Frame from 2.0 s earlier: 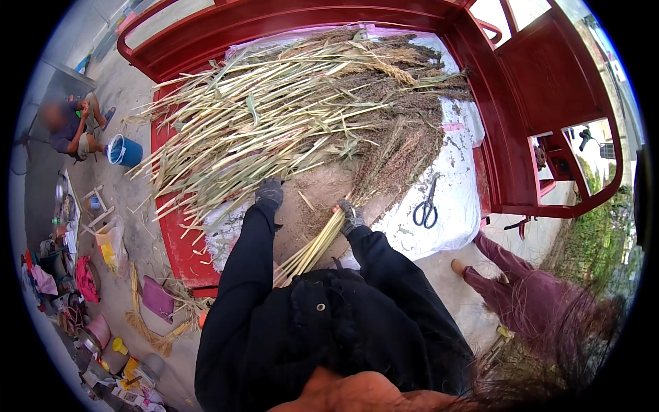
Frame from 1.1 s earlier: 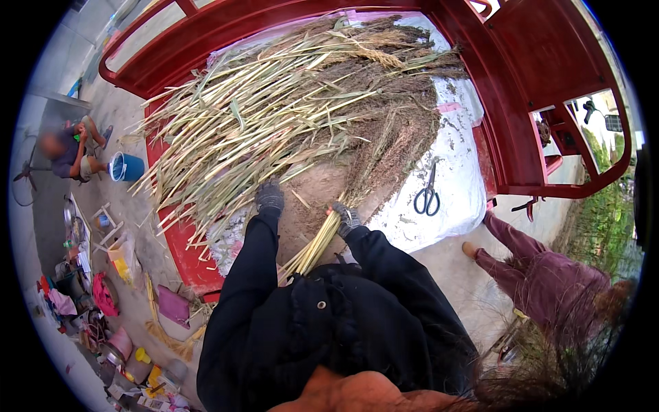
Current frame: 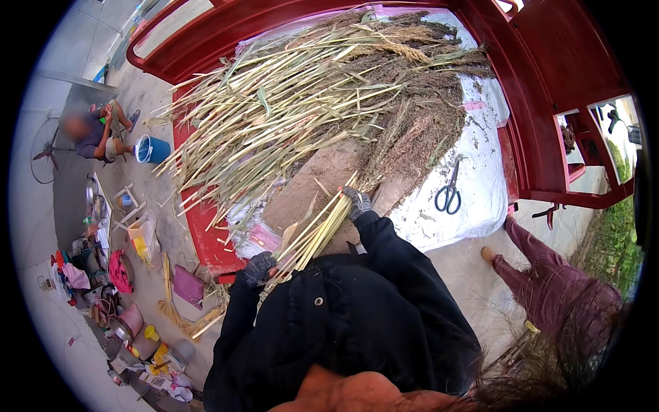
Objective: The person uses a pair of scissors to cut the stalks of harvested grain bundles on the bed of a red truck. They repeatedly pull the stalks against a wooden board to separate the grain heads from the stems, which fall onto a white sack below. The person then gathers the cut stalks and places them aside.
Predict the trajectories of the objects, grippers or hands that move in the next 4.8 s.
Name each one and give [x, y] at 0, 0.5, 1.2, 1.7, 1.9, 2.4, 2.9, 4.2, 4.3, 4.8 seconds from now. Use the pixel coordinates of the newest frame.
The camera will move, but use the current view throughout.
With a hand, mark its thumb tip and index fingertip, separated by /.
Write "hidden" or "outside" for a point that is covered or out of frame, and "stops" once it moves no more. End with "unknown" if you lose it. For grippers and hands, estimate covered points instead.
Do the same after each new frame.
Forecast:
bundle of sorghum stalks: [355, 190] [358, 191] [356, 197] [350, 197] [354, 194] [348, 199] [346, 201] [340, 210] [341, 205] [340, 202]
left hand: [272, 265]/[271, 263] [241, 231]/[237, 224] [287, 179]/[281, 176] [315, 233]/[309, 231] [272, 277]/[267, 272] [276, 250]/[259, 229] [320, 264]/[320, 247] [238, 173]/[221, 168] [265, 206]/[238, 192] [327, 256]/[324, 241]
right hand: [346, 187]/[342, 187] [351, 189]/[352, 185] [343, 198]/[344, 194] [340, 197]/[341, 193] [345, 192]/[347, 189] [336, 196]/[334, 197] [333, 211]/[332, 207] [326, 219]/[327, 215] [326, 216]/[327, 212] [331, 206]/[329, 208]

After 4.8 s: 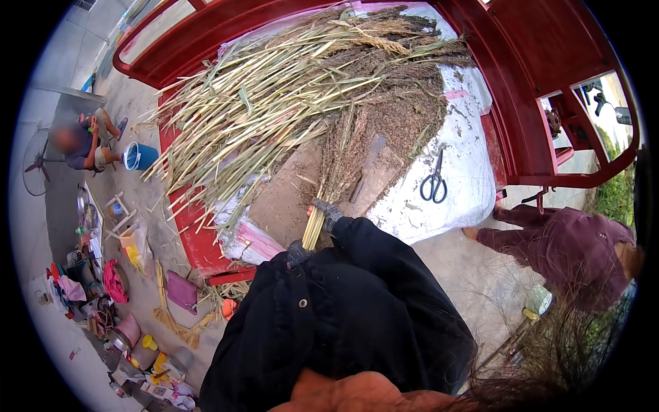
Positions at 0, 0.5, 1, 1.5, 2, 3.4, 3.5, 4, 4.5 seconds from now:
rusty flat-bladed knife: [369, 165] [379, 166] [408, 157] [370, 150] [352, 171] [372, 185] [394, 154] [369, 175] [400, 190]
left hand: [313, 250]/[310, 236] [310, 247]/[309, 238] [303, 242]/[296, 235] [303, 247]/[290, 238] [294, 255]/[282, 247] [294, 246]/[283, 238] [296, 251]/[285, 243] [307, 256]/[295, 249] [302, 237]/[292, 228]
right hand: [315, 200]/[313, 202] [356, 185]/[370, 176] [383, 176]/[386, 177] [355, 172]/[359, 170] [338, 186]/[343, 183] [352, 180]/[357, 178] [369, 157]/[373, 156] [344, 206]/[345, 205] [380, 178]/[384, 176]

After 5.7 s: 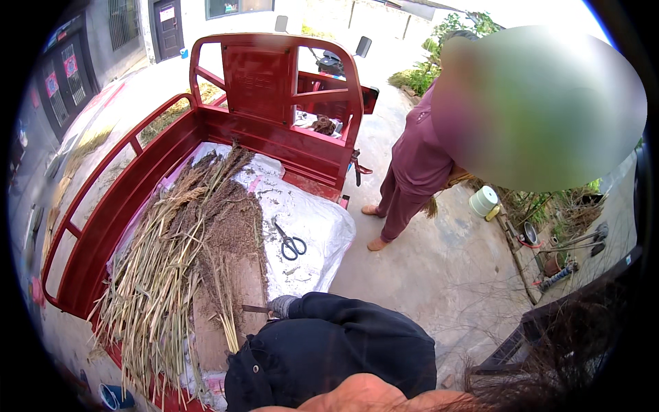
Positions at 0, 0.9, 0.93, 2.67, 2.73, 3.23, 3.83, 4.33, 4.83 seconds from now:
bundle of sorghum stalks: [226, 314] [243, 322] [243, 323] [239, 317] [243, 320] stops
rusty flat-bladed knife: [257, 309] [223, 280] [223, 279] [232, 304] [239, 309] [234, 319] [224, 273] [222, 250] [228, 280]
left hand: [233, 328]/[224, 328] [262, 361]/[252, 363] [260, 361]/[251, 362] [262, 360]/[248, 360] [268, 358]/[255, 359] [269, 348]/[262, 347] [274, 353]/[265, 353] [272, 354]/[267, 354] [264, 355]/[255, 355]
right hand: [268, 313]/[271, 310] [233, 280]/[235, 280] [231, 274]/[233, 274] [242, 304]/[247, 302] [246, 307]/[251, 306] [242, 316]/[245, 313] [236, 277]/[240, 275] [229, 257]/[235, 257] [234, 280]/[239, 278]

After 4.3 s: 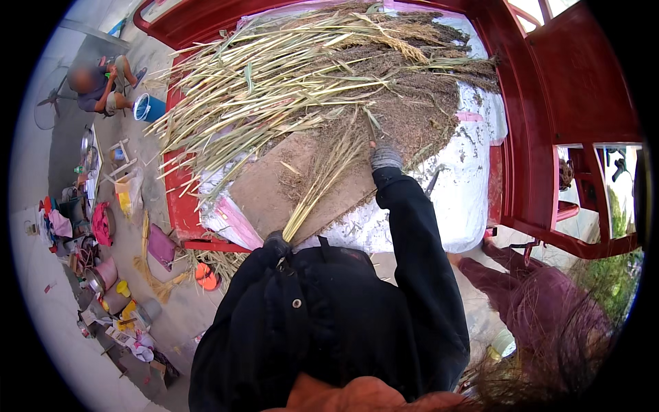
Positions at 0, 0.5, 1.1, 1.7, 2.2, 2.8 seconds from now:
rusty flat-bladed knife: [372, 131] [343, 154] [322, 175] [349, 178] [313, 204] [369, 124]
left hand: [291, 247]/[288, 238] [284, 243]/[279, 232] [279, 237]/[275, 230] [280, 230]/[273, 220] [306, 242]/[301, 237] [286, 241]/[282, 233]
right hand: [369, 145]/[374, 149] [347, 163]/[353, 163] [333, 180]/[339, 179] [341, 194]/[345, 196] [319, 209]/[325, 207] [365, 141]/[372, 144]

